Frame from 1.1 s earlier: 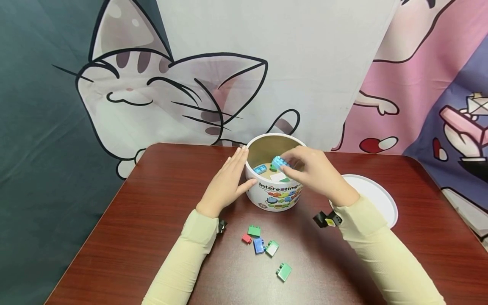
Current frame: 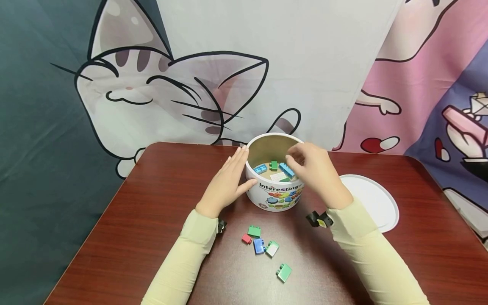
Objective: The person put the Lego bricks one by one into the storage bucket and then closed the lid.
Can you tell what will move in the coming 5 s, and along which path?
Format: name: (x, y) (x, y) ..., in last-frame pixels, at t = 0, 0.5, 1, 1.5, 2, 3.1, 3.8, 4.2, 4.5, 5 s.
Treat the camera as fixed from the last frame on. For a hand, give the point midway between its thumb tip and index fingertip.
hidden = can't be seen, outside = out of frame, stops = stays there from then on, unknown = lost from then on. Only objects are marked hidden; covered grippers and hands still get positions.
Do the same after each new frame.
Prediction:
green brick: (255, 231) (255, 231) (255, 231) (252, 230) (252, 229) (261, 213) (273, 177) (273, 161) (273, 159) (264, 175)
right hand: (289, 156) (280, 196) (259, 221) (253, 231) (250, 232) (258, 215) (273, 178) (273, 161) (273, 158) (277, 154)

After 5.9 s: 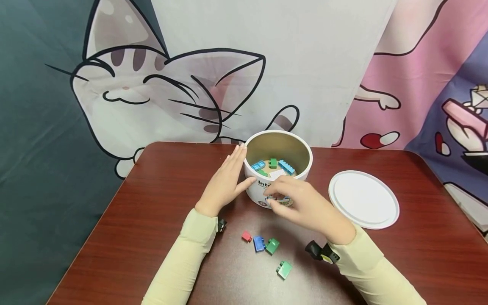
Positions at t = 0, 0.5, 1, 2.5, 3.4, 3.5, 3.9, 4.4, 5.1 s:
small red brick: (246, 236) (246, 236) (245, 236) (251, 220) (268, 175) (271, 170) (273, 153) (267, 169) (267, 169)
right hand: (267, 201) (250, 226) (245, 237) (250, 223) (268, 177) (271, 171) (273, 155) (276, 150) (277, 168)

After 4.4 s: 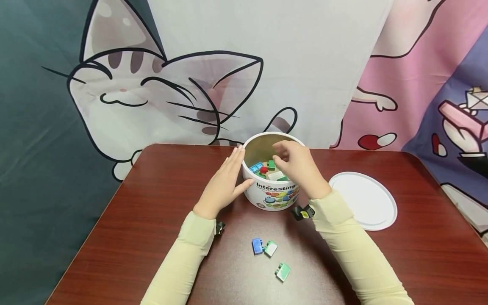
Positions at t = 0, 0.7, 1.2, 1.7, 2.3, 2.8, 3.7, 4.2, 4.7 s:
dark blue brick: (257, 246) (257, 246) (257, 246) (257, 246) (257, 246) (257, 244) (256, 222) (263, 209) (270, 176)
right hand: (274, 152) (275, 170) (268, 210) (257, 237) (256, 250) (256, 248) (254, 224) (261, 212) (271, 179)

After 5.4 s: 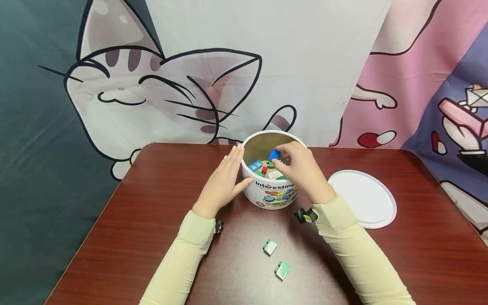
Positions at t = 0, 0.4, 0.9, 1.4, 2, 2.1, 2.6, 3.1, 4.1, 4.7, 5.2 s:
green brick: (270, 247) (270, 247) (270, 247) (270, 247) (270, 247) (270, 247) (270, 247) (270, 246) (265, 223) (268, 205) (276, 172)
right hand: (275, 156) (276, 156) (274, 163) (265, 213) (264, 242) (264, 247) (267, 256) (266, 255) (258, 228) (263, 209) (272, 175)

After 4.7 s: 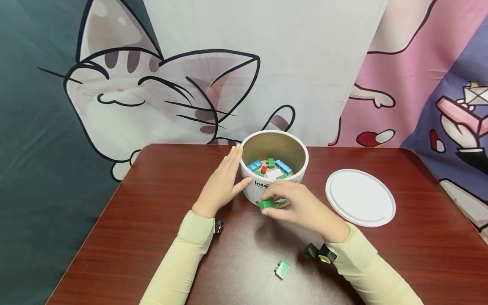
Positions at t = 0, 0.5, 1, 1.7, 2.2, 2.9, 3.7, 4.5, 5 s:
green brick: (267, 204) (275, 172) (270, 173) (265, 174) stops
green brick: (282, 269) (282, 269) (282, 269) (282, 269) (282, 269) (282, 269) (281, 271) (280, 247) (280, 217)
right hand: (262, 209) (270, 174) (276, 158) (280, 174) (272, 218) (276, 274) (275, 280) (274, 253) (275, 221)

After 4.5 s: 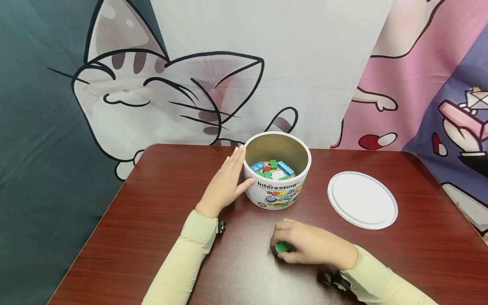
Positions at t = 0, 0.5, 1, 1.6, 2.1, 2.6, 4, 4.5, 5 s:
green brick: (282, 247) (283, 218) (285, 185) (282, 161) hidden hidden hidden hidden hidden
right hand: (276, 253) (278, 221) (282, 187) (281, 161) (284, 158) (301, 158) (394, 179) (395, 193) (387, 191)

